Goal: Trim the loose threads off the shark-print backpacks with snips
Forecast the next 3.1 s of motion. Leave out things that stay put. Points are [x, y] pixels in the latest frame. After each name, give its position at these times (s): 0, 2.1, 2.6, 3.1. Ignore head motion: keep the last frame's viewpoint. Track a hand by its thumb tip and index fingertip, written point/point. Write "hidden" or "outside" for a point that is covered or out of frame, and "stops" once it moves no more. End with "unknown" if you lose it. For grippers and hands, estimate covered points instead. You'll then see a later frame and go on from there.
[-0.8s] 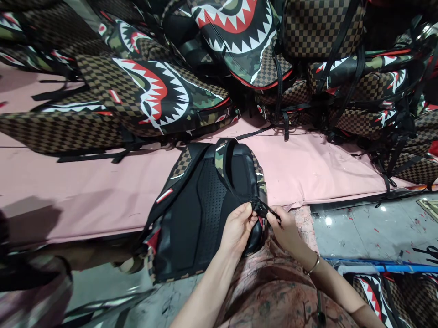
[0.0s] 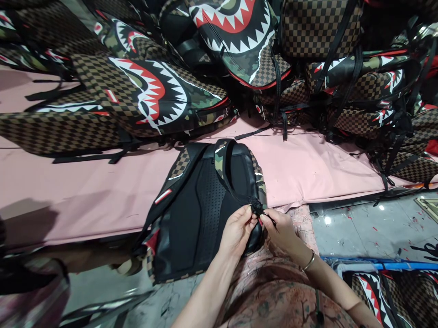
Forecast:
black thread snips: [267, 215] hidden [274, 187] [268, 196]
left hand: [255, 209]/[255, 210] [217, 254]/[220, 244] [257, 192]/[262, 190] [250, 185]/[252, 188]

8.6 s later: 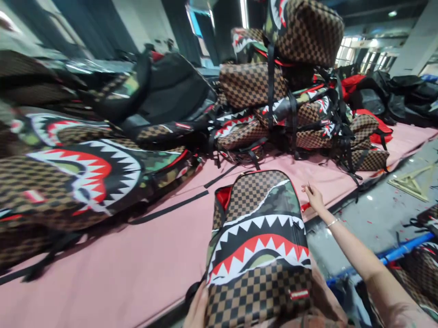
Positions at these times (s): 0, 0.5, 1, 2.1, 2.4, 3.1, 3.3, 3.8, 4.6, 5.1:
shark-print checkered backpack: [259, 246] [250, 243] [242, 241] [251, 232] [250, 232] [250, 237] [251, 238] [262, 232] [255, 234] [252, 236]
black thread snips: [309, 189] [299, 222] [306, 214] [321, 246] [324, 247] [315, 263] [314, 263] [324, 237] [313, 236] [313, 243]
right hand: [306, 188]/[303, 187] [296, 221]/[291, 217] [301, 218]/[303, 216] [319, 250]/[320, 250] [322, 249]/[322, 249] [314, 268]/[310, 261] [311, 267]/[307, 263] [324, 239]/[321, 234] [312, 240]/[309, 240] [314, 242]/[309, 245]

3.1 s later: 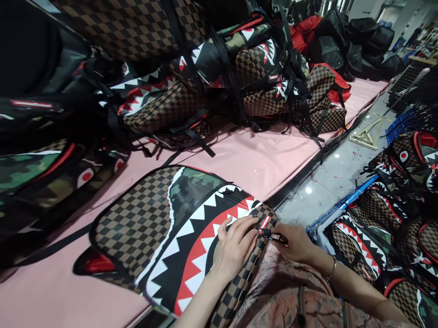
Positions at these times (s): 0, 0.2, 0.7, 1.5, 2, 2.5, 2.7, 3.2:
shark-print checkered backpack: [185, 241] [186, 242] [191, 235] [192, 236] [188, 239] [187, 237] stops
black thread snips: [276, 237] [275, 236] [286, 208] [273, 212] [272, 218] [275, 220] [281, 213] [278, 204]
left hand: [254, 236]/[259, 232] [253, 235]/[258, 233] [277, 271]/[289, 265] [254, 270]/[259, 263] [248, 254]/[252, 248] [261, 221]/[260, 228] [253, 220]/[254, 226] [214, 262]/[211, 247]
right hand: [275, 242]/[271, 236] [272, 241]/[268, 239] [285, 211]/[282, 206] [272, 216]/[269, 216] [273, 218]/[268, 221] [275, 225]/[273, 226] [279, 217]/[277, 215] [277, 207]/[275, 208]

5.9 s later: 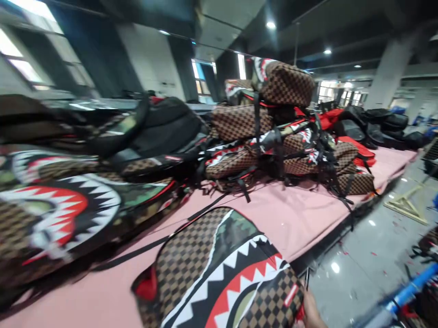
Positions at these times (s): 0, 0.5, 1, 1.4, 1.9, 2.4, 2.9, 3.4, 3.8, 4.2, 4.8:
shark-print checkered backpack: [222, 278] [248, 259] [247, 265] [248, 262] [250, 260] [254, 261] [253, 261] [255, 259] [255, 258] [258, 256] [258, 254]
black thread snips: [307, 279] [316, 228] [261, 315] [262, 292] [246, 277] [242, 275] [238, 297] [241, 297] [252, 267] [226, 262] [238, 280]
right hand: [299, 281]/[294, 283] [305, 231]/[301, 220] [257, 318]/[254, 325] [265, 297]/[263, 288] [236, 287]/[246, 294] [232, 286]/[241, 294] [246, 298]/[244, 292] [243, 298]/[243, 293] [243, 279]/[249, 275] [221, 270]/[230, 273] [240, 282]/[236, 279]

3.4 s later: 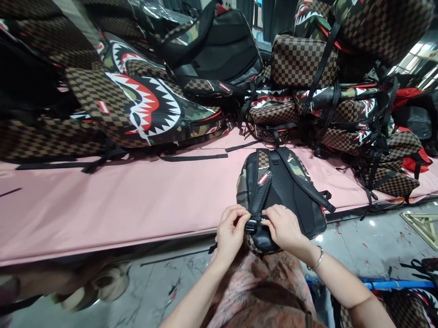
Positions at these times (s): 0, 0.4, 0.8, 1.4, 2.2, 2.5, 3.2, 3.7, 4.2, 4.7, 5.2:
black thread snips: [262, 219] [274, 203] [255, 190] [260, 207] [250, 210] [251, 199] [257, 203] [256, 239] [249, 240] [264, 232] [257, 233]
left hand: [247, 215]/[247, 218] [227, 212]/[238, 220] [254, 219]/[239, 203] [240, 216]/[242, 213] [241, 216]/[242, 215] [249, 225]/[243, 213] unknown
right hand: [264, 220]/[264, 217] [265, 208]/[269, 208] [250, 194]/[256, 199] [261, 209]/[258, 206] [255, 207]/[252, 207] [241, 204]/[247, 206] [252, 208]/[256, 203] [257, 241]/[251, 239] [258, 239]/[252, 241] [270, 236]/[266, 230] [265, 236]/[259, 232]

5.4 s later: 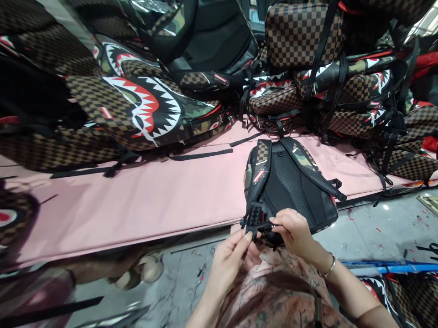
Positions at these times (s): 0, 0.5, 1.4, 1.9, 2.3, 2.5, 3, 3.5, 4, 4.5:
black thread snips: [267, 226] [266, 223] [275, 205] [261, 205] [262, 209] [260, 210] [258, 214] [260, 214] [270, 216] [262, 222]
left hand: [255, 235]/[260, 236] [260, 236]/[261, 245] unknown
right hand: [276, 228]/[268, 225] [275, 227]/[269, 222] [278, 213]/[276, 208] [255, 206]/[253, 211] [252, 216]/[252, 214] [248, 219]/[250, 215] [247, 222]/[250, 219] [253, 220]/[255, 219] [271, 219]/[266, 216] [263, 223]/[259, 224]

